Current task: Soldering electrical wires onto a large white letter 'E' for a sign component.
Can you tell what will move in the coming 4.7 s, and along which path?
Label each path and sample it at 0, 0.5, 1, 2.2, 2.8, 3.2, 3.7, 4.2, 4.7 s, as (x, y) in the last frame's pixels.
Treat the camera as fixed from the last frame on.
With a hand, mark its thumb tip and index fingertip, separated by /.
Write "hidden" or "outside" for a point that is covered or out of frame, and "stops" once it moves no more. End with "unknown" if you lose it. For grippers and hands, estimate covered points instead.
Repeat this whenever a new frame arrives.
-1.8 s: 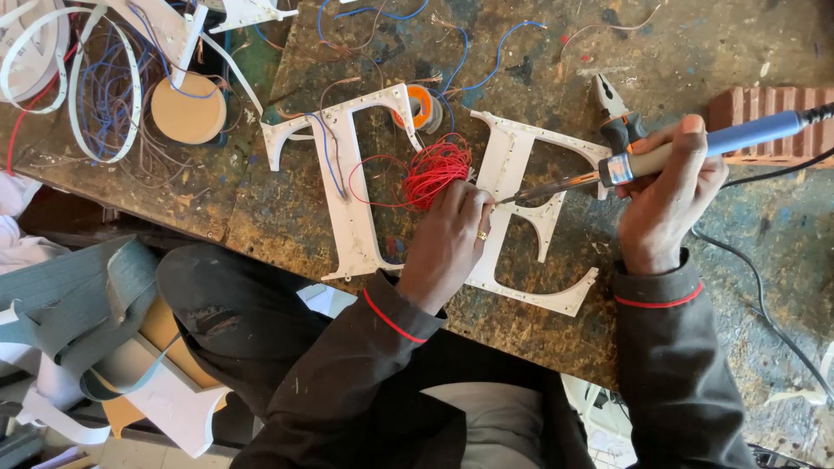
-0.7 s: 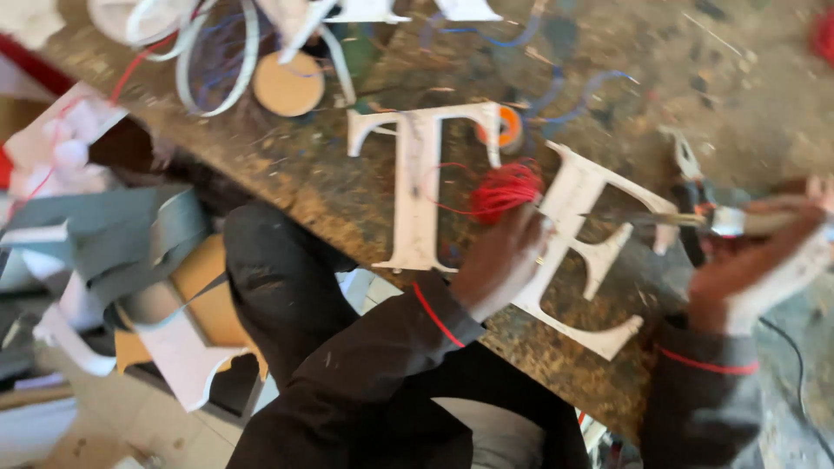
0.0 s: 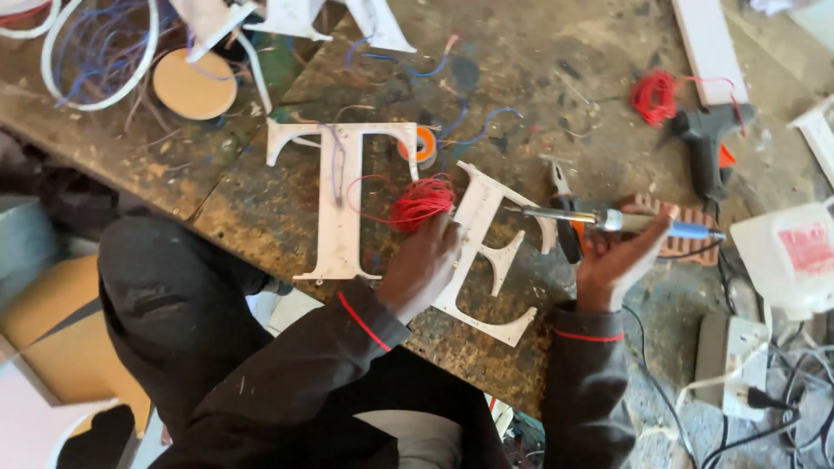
soldering iron with blue and grey handle: (625, 223) (626, 221) (621, 220) (616, 219) (616, 216) (684, 209) (641, 208) (610, 237) (593, 234)
left hand: (445, 247)/(447, 241) (458, 244)/(455, 244) (459, 243)/(460, 239) (459, 242)/(457, 239) (461, 244)/(457, 241) (447, 246)/(454, 249) (463, 244)/(457, 240) stops
right hand: (675, 212)/(625, 212) (676, 210)/(624, 211) (668, 207)/(619, 209) (662, 206)/(614, 209) (660, 206)/(614, 205) (730, 226)/(700, 208) (672, 204)/(650, 201) (644, 222)/(615, 237) (622, 214)/(597, 233)

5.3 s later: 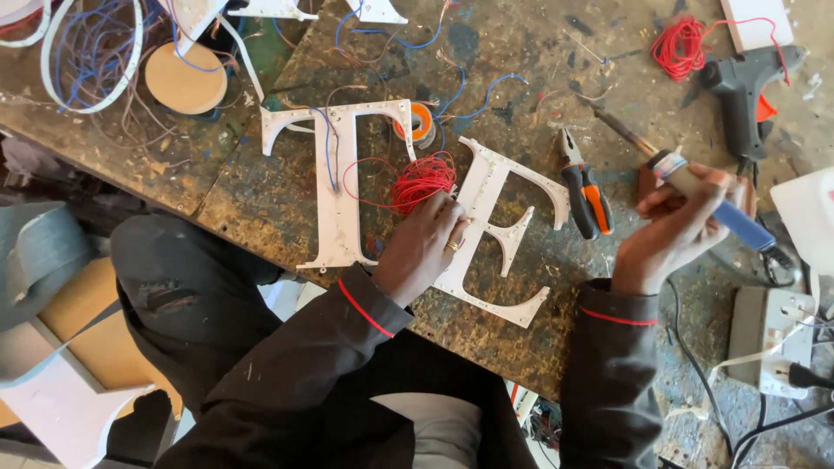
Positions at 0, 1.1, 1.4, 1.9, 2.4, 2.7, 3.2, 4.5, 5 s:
soldering iron with blue and grey handle: (683, 179) (595, 207) stops
right hand: (721, 178)/(690, 185) (629, 180)/(593, 204) (628, 180)/(590, 204) (628, 180)/(592, 204) (629, 180)/(591, 206) (627, 181)/(592, 202) (627, 181)/(592, 204) (636, 178)/(597, 201) (630, 180)/(592, 205)

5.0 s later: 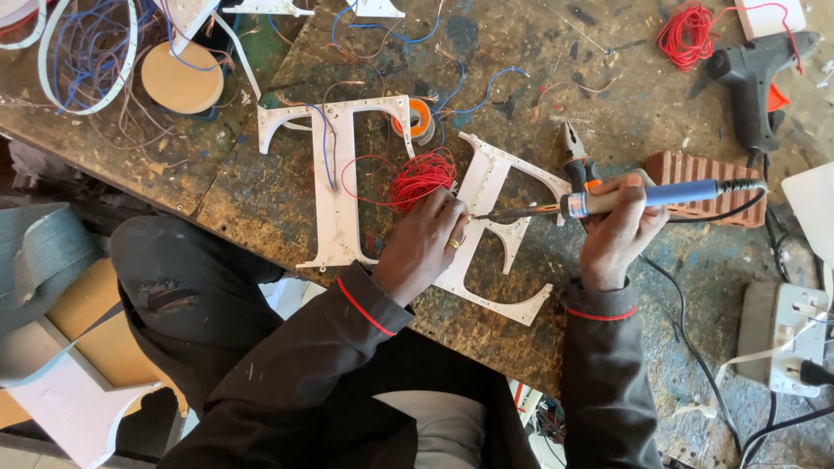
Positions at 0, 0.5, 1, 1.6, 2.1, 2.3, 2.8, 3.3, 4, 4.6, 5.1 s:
soldering iron with blue and grey handle: (597, 203) (596, 203) (598, 204) (601, 205) (625, 188) (617, 183) (595, 193) (608, 199) (600, 199) stops
left hand: (464, 226)/(462, 221) (463, 226)/(461, 221) (464, 225)/(462, 220) (464, 220)/(459, 218) (423, 223)/(441, 225) (442, 217)/(450, 214) (441, 207)/(451, 216) (445, 207)/(456, 211) (451, 211)/(458, 204) (449, 216)/(459, 214) (457, 213)/(461, 206)
right hand: (634, 176)/(595, 201) (635, 175)/(594, 201) (638, 174)/(599, 199) (641, 177)/(604, 201) (666, 165)/(638, 182) (664, 162)/(632, 181) (628, 173)/(616, 177) (650, 177)/(630, 194) (648, 177)/(619, 196) stops

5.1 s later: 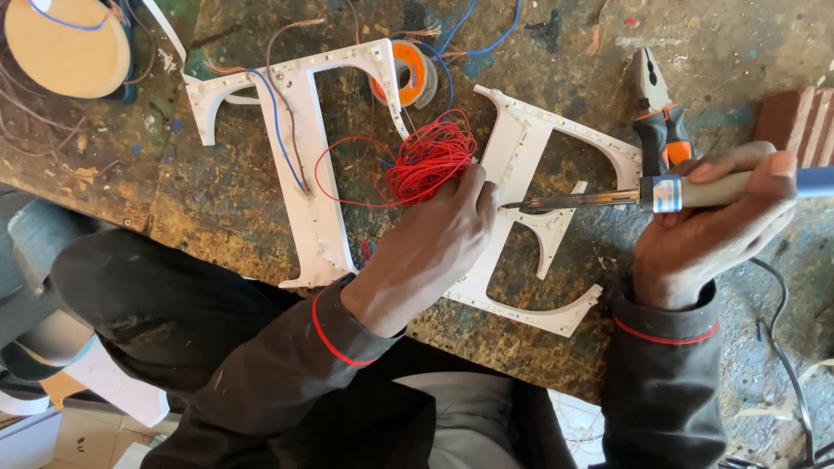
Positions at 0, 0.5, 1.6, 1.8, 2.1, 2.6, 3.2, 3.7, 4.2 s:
left hand: (469, 210)/(475, 197) (469, 222)/(477, 214) (449, 232)/(484, 214) (452, 230)/(485, 211) (455, 225)/(485, 213) (471, 223)/(483, 210) (477, 219)/(475, 208) stops
right hand: (786, 170)/(714, 189) (793, 167)/(713, 192) (796, 169)/(708, 193) (799, 170)/(714, 195) (785, 166)/(705, 194) (774, 164)/(692, 188) (774, 167)/(694, 191) (780, 168)/(694, 194) (777, 167)/(692, 199)

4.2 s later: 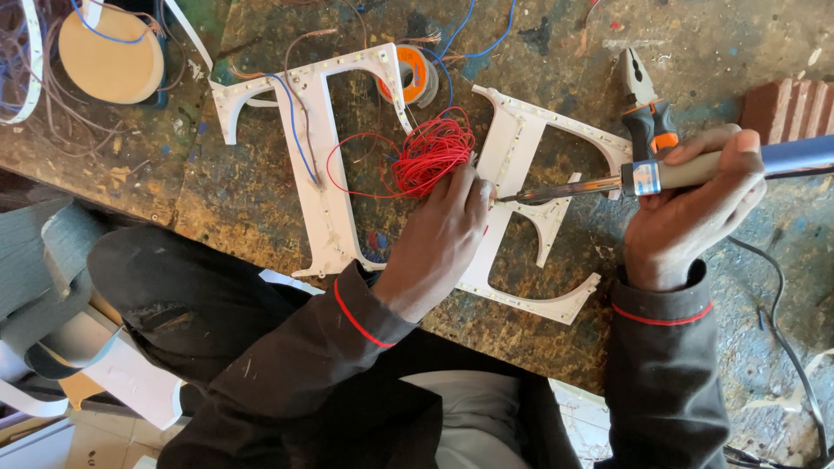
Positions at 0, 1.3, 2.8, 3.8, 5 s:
soldering iron with blue and grey handle: (670, 175) (671, 175) (714, 172) (715, 170) (675, 173)
left hand: (482, 214)/(479, 195) (482, 214)/(481, 194) (482, 205)/(482, 190) (485, 206)/(486, 190) (478, 214)/(497, 194)
right hand: (752, 141)/(679, 178) (753, 141)/(679, 176) (808, 149)/(729, 164) (808, 143)/(727, 168) (753, 139)/(678, 167)

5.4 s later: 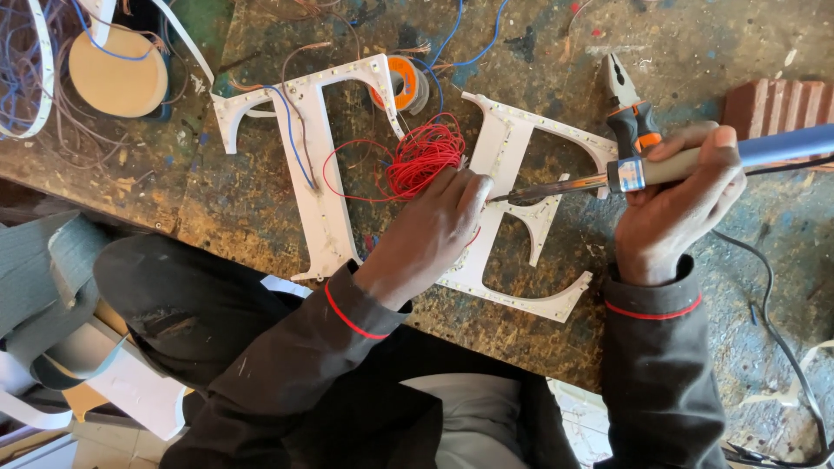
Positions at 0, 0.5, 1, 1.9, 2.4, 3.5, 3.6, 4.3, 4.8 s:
right hand: (724, 136)/(656, 166) (724, 136)/(658, 165) (728, 136)/(663, 168) (742, 137)/(676, 165) (738, 137)/(673, 168) (722, 136)/(657, 164) (722, 135)/(655, 165) (729, 138)/(659, 167) (736, 137)/(666, 167)

